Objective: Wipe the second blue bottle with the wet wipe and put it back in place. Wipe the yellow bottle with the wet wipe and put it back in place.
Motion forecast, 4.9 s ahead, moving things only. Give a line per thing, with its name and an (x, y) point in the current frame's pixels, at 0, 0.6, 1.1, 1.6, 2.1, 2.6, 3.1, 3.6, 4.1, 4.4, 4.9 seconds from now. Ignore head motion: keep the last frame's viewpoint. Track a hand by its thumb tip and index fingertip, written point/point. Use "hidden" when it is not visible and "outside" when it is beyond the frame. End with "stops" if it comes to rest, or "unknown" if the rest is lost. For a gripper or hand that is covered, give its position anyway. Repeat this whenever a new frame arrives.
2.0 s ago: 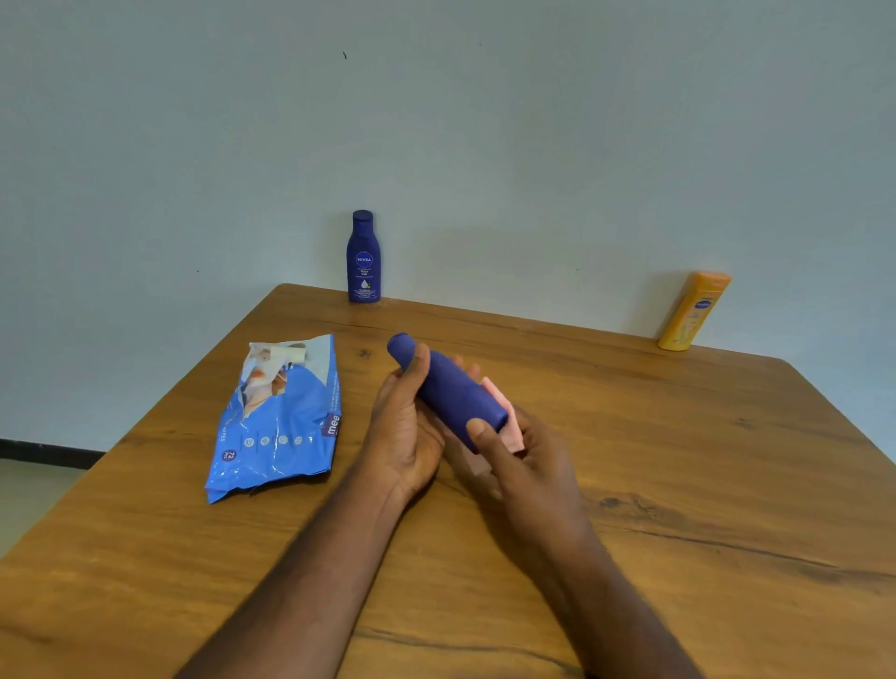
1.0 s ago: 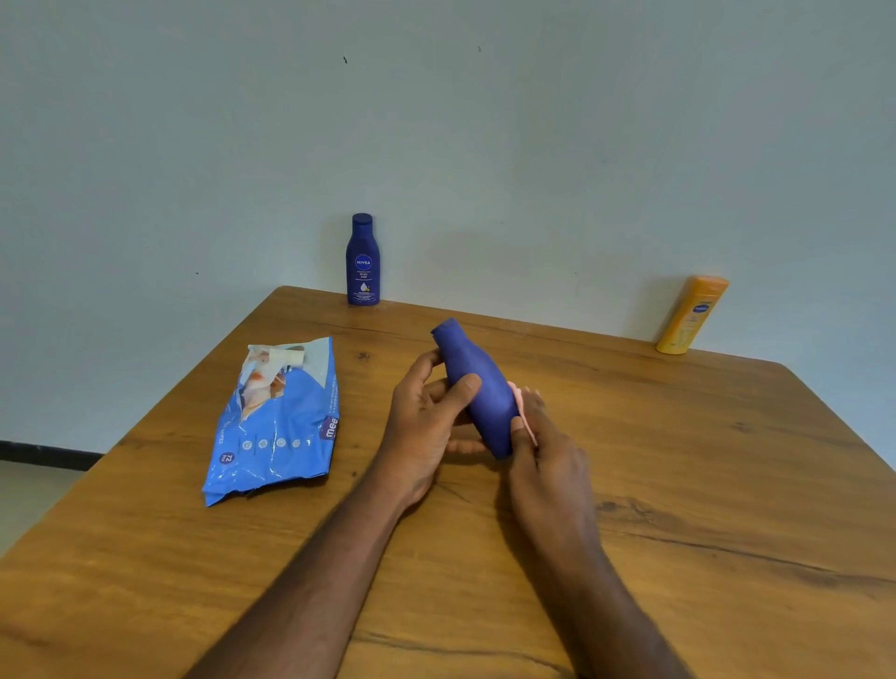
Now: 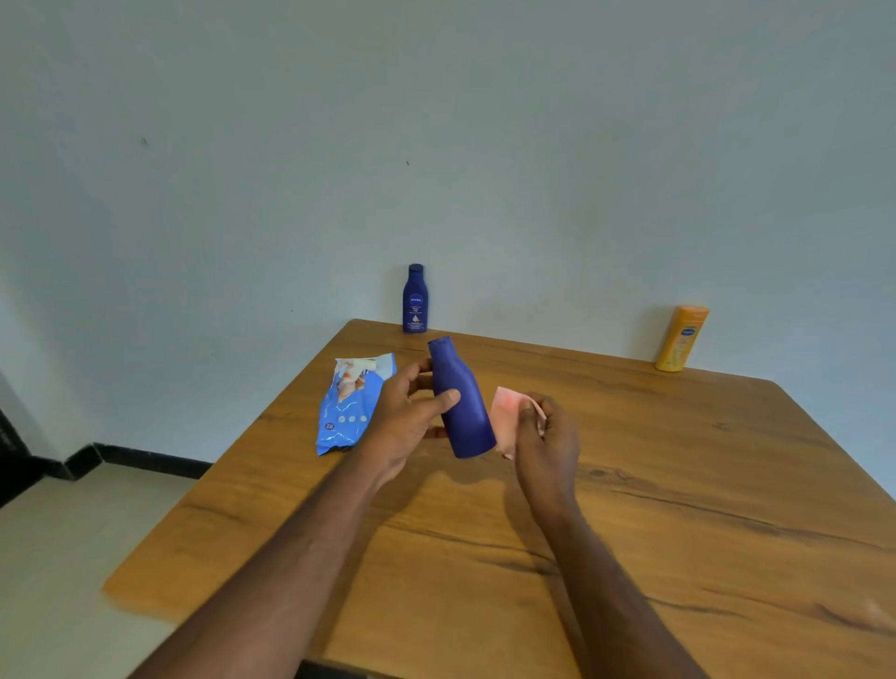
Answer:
plain dark blue bottle: (461, 399) (490, 357) (532, 324) (543, 317) stops
pink wet wipe: (510, 417) (541, 370) (572, 337) (571, 334) (576, 334) (688, 366) (724, 377) (701, 388) (574, 373) (567, 367) (507, 401)
yellow lotion bottle: (680, 339) (680, 339) (680, 339) (680, 339) (680, 339) (680, 339) (689, 338) (653, 374) (525, 408) (528, 411) (519, 405)
left hand: (458, 394)/(447, 366) (486, 357)/(481, 332) (527, 323)/(529, 304) (542, 320)/(538, 301) (540, 312)/(527, 299) (652, 342)/(637, 332) (693, 344)/(674, 329) (658, 364)/(656, 354) (521, 376)/(540, 383) (518, 378)/(550, 391) (506, 372)/(539, 394)
right hand: (531, 404)/(518, 397) (551, 369)/(550, 356) (576, 332)/(583, 322) (575, 329)/(587, 318) (581, 328)/(593, 318) (700, 358)/(702, 356) (737, 370)/(734, 367) (723, 380)/(714, 376) (587, 372)/(578, 368) (567, 381)/(569, 351) (527, 417)/(507, 392)

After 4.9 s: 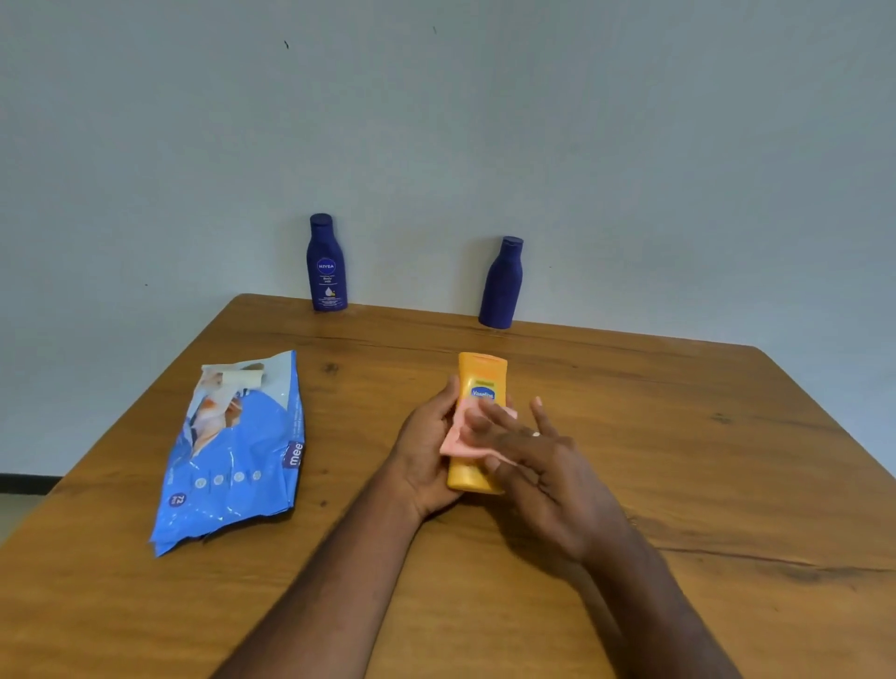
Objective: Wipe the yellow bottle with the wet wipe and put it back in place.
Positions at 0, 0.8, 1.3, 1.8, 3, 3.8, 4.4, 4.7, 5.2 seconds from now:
pink wet wipe: (465, 431) (528, 393) (557, 387) (566, 399) (512, 377) (459, 413) (498, 379) (462, 454) (578, 432)
yellow lotion bottle: (479, 421) (492, 456) (499, 456) (498, 457) (493, 448) (476, 423) (489, 437) (473, 417) (485, 436)
left hand: (459, 377)/(506, 402) (494, 397)/(538, 426) (502, 390)/(539, 426) (505, 394)/(539, 428) (487, 387)/(524, 405) (460, 375)/(501, 397) (481, 387)/(517, 392) (453, 375)/(497, 396) (467, 381)/(511, 405)
right hand: (496, 457)/(464, 418) (546, 402)/(527, 376) (568, 395)/(554, 377) (583, 399)/(554, 403) (512, 417)/(514, 371) (478, 439)/(455, 404) (504, 411)/(502, 368) (484, 447)/(453, 434) (607, 393)/(588, 415)

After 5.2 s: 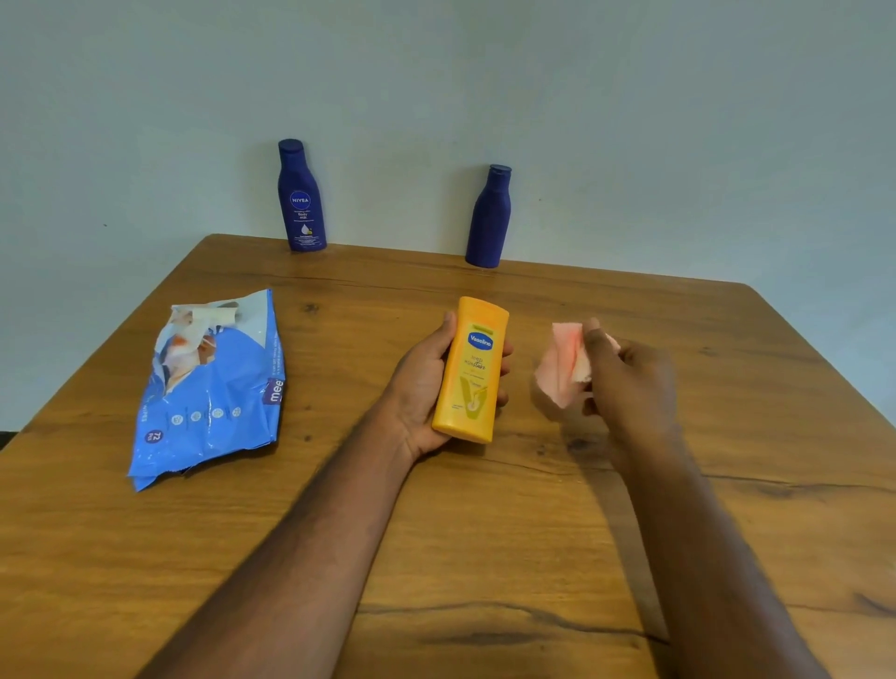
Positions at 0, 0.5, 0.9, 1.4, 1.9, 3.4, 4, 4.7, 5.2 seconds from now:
pink wet wipe: (566, 363) (571, 346) (450, 333) (488, 311) (496, 368) (419, 377) (477, 309) (553, 299) (561, 303)
yellow lotion bottle: (472, 370) (475, 375) (463, 366) (479, 387) (439, 346) (424, 343) (478, 385) (516, 367) (509, 367)
left hand: (452, 314)/(498, 338) (461, 317)/(509, 349) (463, 314)/(504, 335) (480, 320)/(521, 328) (410, 301)/(459, 315) (384, 296)/(412, 284) (473, 309)/(507, 315) (550, 371)/(546, 321) (539, 350)/(547, 327)
right hand: (596, 321)/(576, 345) (585, 339)/(594, 321) (453, 373)/(446, 325) (490, 343)/(494, 298) (528, 334)/(493, 362) (444, 408)/(410, 375) (481, 352)/(481, 299) (571, 324)/(544, 313) (580, 320)/(549, 316)

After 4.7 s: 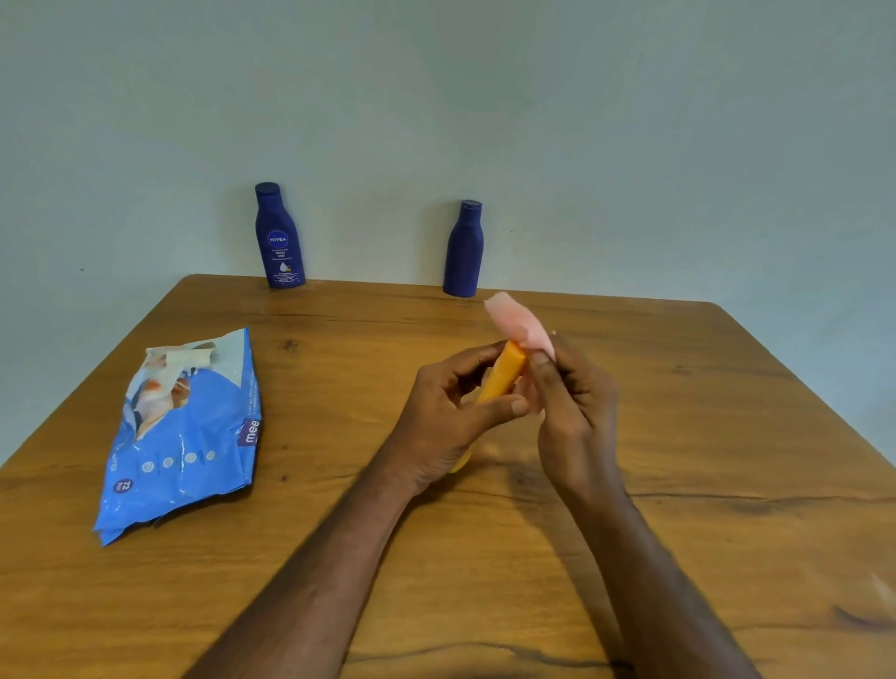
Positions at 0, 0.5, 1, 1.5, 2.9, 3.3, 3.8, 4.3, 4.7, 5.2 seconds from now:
pink wet wipe: (521, 329) (529, 333) (522, 337) (567, 344) (497, 381) (503, 381) (537, 369) (411, 396) (435, 367) (399, 440)
yellow lotion bottle: (490, 396) (483, 397) (479, 399) (476, 395) (456, 413) (449, 412) (448, 414) (427, 404) (438, 411) (392, 387)
left hand: (523, 399)/(517, 349) (511, 379)/(518, 356) (510, 378)/(520, 357) (504, 373)/(511, 362) (489, 382)/(489, 351) (490, 378)/(473, 348) (453, 330)/(490, 362) (391, 326)/(461, 354) (413, 330)/(475, 351) (338, 332)/(405, 337)
right hand: (539, 353)/(514, 343) (548, 348)/(519, 345) (542, 350)/(514, 343) (595, 336)/(573, 325) (513, 357)/(511, 361) (518, 358)/(530, 347) (540, 362)/(535, 354) (424, 428)/(404, 373) (448, 404)/(436, 347) (427, 463)/(388, 424)

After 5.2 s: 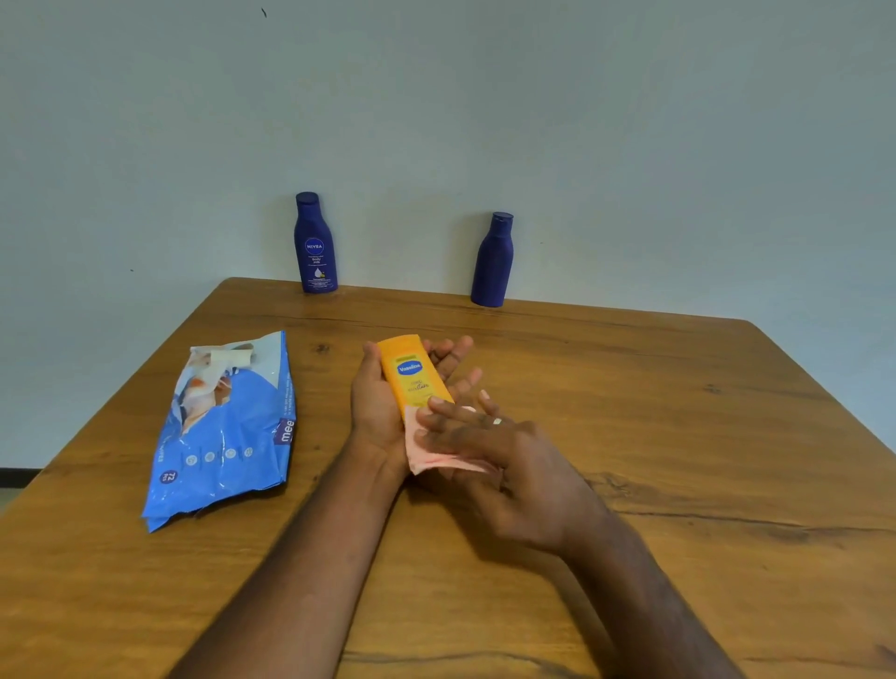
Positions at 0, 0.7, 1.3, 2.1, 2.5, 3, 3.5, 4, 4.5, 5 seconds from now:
pink wet wipe: (430, 447) (570, 360) (563, 368) (453, 396) (520, 362) (538, 384) (459, 402) (610, 365) (500, 367) (533, 371)
yellow lotion bottle: (421, 393) (499, 384) (495, 381) (503, 380) (486, 389) (487, 361) (455, 362) (485, 405) (487, 434) (483, 416)
left hand: (372, 338)/(436, 345) (480, 354)/(499, 373) (469, 359)/(489, 366) (438, 350)/(495, 376) (461, 359)/(495, 378) (425, 328)/(493, 362) (441, 342)/(473, 360) (480, 352)/(521, 395) (509, 370)/(545, 404) (481, 359)/(530, 397)
right hand: (456, 470)/(419, 430) (560, 370)/(551, 343) (564, 373)/(549, 345) (463, 430)/(443, 371) (532, 399)/(522, 341) (536, 400)/(525, 357) (465, 424)/(456, 371) (617, 373)/(605, 368) (506, 388)/(510, 335) (532, 389)/(540, 341)

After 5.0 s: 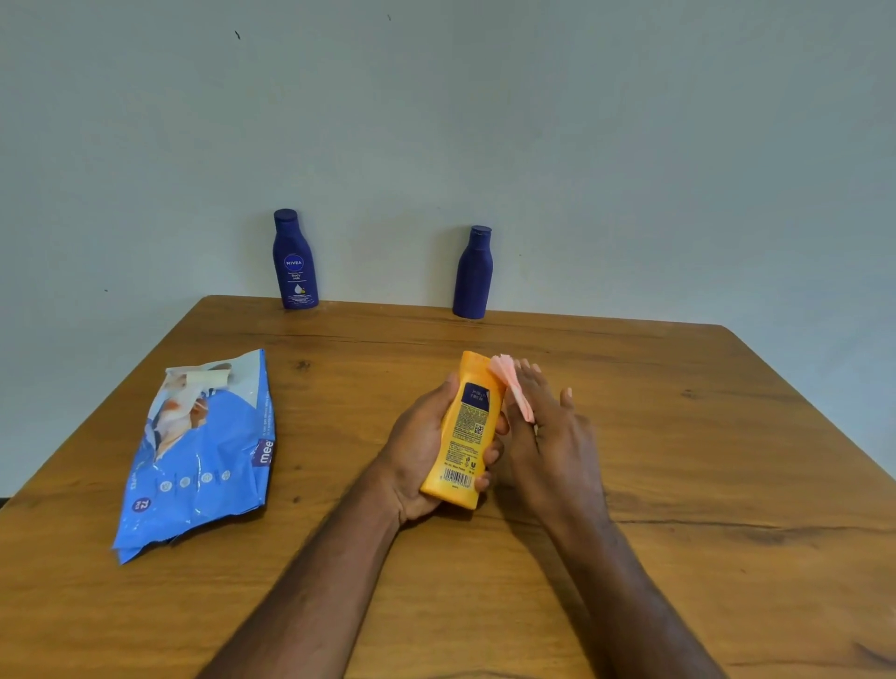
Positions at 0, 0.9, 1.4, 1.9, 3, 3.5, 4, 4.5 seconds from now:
pink wet wipe: (512, 384) (565, 372) (434, 410) (482, 376) (400, 447) (424, 430) (411, 445) (484, 372)
yellow lotion bottle: (465, 430) (462, 420) (450, 415) (465, 427) (419, 393) (422, 396) (420, 393) (467, 429)
left hand: (460, 374)/(510, 409) (455, 366)/(505, 401) (431, 359)/(483, 386) (453, 366)/(495, 383) (384, 358)/(429, 363) (397, 359)/(446, 365) (387, 357)/(437, 362) (472, 380)/(509, 388)
right hand: (512, 401)/(519, 353) (567, 381)/(562, 355) (445, 437)/(427, 378) (487, 393)/(487, 343) (425, 475)/(390, 439) (443, 455)/(414, 409) (433, 467)/(399, 429) (500, 390)/(499, 340)

